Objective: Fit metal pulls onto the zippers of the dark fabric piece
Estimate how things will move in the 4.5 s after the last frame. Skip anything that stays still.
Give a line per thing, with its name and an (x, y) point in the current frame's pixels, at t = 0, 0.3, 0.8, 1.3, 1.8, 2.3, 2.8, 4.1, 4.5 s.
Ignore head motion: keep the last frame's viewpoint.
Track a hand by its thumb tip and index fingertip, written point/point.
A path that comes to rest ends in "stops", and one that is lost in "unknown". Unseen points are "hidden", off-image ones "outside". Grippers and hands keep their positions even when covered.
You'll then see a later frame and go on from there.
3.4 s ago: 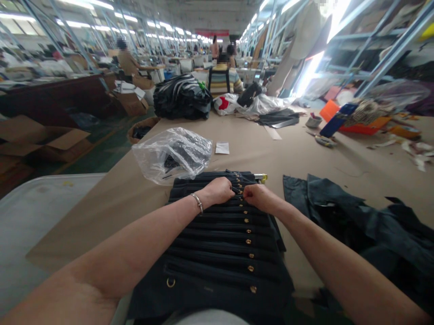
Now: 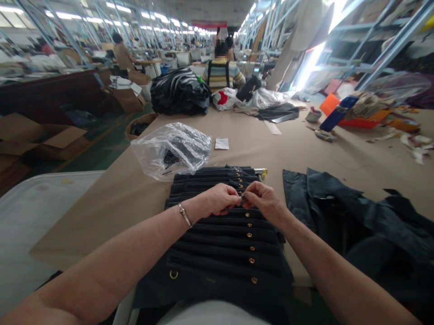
left hand: (242, 202)/(238, 204) (241, 202)/(237, 206) (240, 203)/(237, 208) (239, 203)/(236, 206) (240, 181)/(241, 196) (244, 193)/(239, 202) (244, 211)/(241, 214) (237, 185)/(240, 201) (236, 179)/(237, 197)
right hand: (243, 193)/(246, 194) (247, 201)/(246, 204) (253, 204)/(248, 207) (252, 205)/(249, 208) (234, 202)/(230, 198) (241, 196)/(245, 200) (253, 211)/(249, 211) (237, 210)/(234, 207) (231, 208)/(229, 205)

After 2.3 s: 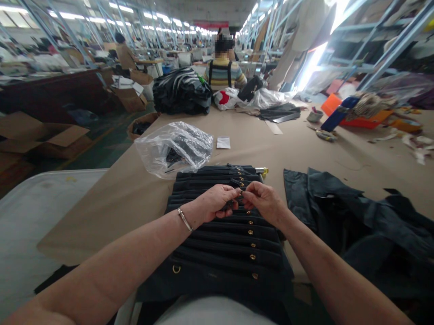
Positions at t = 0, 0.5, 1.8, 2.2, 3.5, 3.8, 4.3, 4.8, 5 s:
left hand: (245, 190)/(241, 199) (245, 209)/(242, 211) (239, 183)/(241, 199) (238, 176)/(238, 195) (245, 203)/(240, 206) (245, 204)/(242, 209) (245, 217)/(244, 223) stops
right hand: (242, 193)/(246, 197) (254, 208)/(250, 208) (238, 207)/(236, 204) (232, 205)/(230, 202) (247, 206)/(245, 211) (253, 205)/(247, 205) (258, 220)/(252, 223) stops

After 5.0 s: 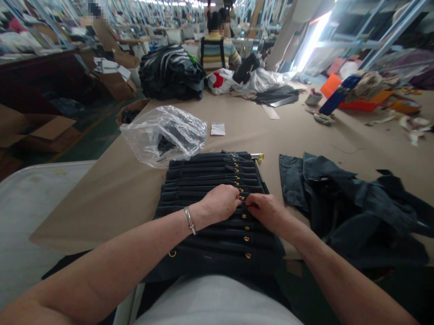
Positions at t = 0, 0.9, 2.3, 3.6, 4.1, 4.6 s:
bunch of dark zipper pulls: hidden (228, 200) hidden (224, 208) hidden hidden
dark zipper pull with metal clip: hidden hidden hidden (233, 206) (247, 224) (246, 222)
left hand: (241, 201)/(237, 206) (238, 186)/(236, 191) (239, 212)/(236, 221) (232, 180)/(239, 202) (244, 220)/(239, 227) (245, 221)/(238, 228)
right hand: (252, 206)/(248, 209) (233, 203)/(233, 199) (252, 215)/(247, 216) (234, 208)/(232, 209) (254, 227)/(251, 231) (255, 226)/(251, 230)

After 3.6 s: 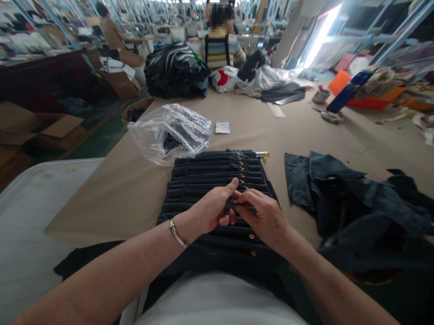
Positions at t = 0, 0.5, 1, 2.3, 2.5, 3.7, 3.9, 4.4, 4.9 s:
dark zipper pull with metal clip: (239, 204) (253, 221) (251, 220) (248, 217) (245, 213) (246, 214) (246, 214) (246, 214) hidden
left hand: (238, 178)/(245, 200) (250, 217)/(245, 225) (251, 219)/(243, 225) (243, 216)/(237, 222) (243, 216)/(246, 209) (249, 233)/(244, 238) (248, 232)/(242, 235) (242, 228)/(238, 226) (247, 237)/(251, 199)
right hand: (240, 205)/(238, 207) (260, 225)/(256, 228) (261, 224)/(256, 228) (262, 224)/(258, 226) (256, 215)/(252, 217) (262, 238)/(253, 240) (261, 237)/(255, 241) (259, 232)/(257, 236) (240, 218)/(234, 219)

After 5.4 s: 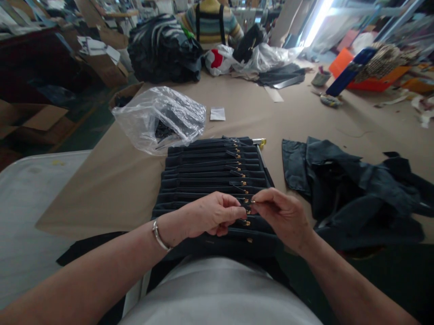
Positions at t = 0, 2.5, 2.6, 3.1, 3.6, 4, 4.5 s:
mallet with yellow and black head: (259, 144) (259, 144) (259, 144) (262, 156) (275, 152) (262, 156) (262, 156)
left hand: (248, 210)/(244, 218) (194, 145)/(193, 137) (218, 165)/(218, 151) (243, 148)/(232, 138) (241, 154)/(234, 142) (238, 153)/(233, 141) (235, 157)/(232, 147)
right hand: (254, 205)/(255, 207) (254, 230)/(254, 236) (256, 220)/(256, 227) (270, 180)/(266, 166) (274, 159)/(272, 150) (271, 167)/(266, 158) (272, 168)/(267, 159)

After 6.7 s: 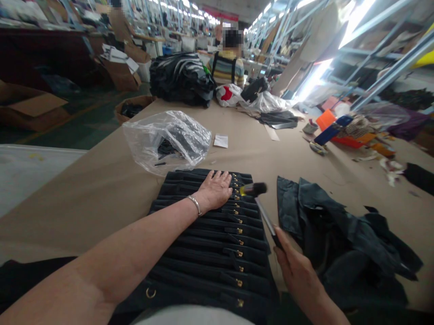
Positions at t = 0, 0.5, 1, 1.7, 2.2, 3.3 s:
mallet with yellow and black head: (267, 221) (274, 229) (269, 225) (268, 209) (259, 219) (269, 242)
left hand: (231, 189)/(231, 177) (245, 211)/(241, 188) (239, 216)/(234, 194) (233, 207)/(230, 189) stops
right hand: (278, 247)/(275, 226) (281, 262)/(279, 241) (277, 254)/(275, 234) (274, 232)/(271, 213) (273, 243)/(267, 223) (288, 276)/(282, 250)

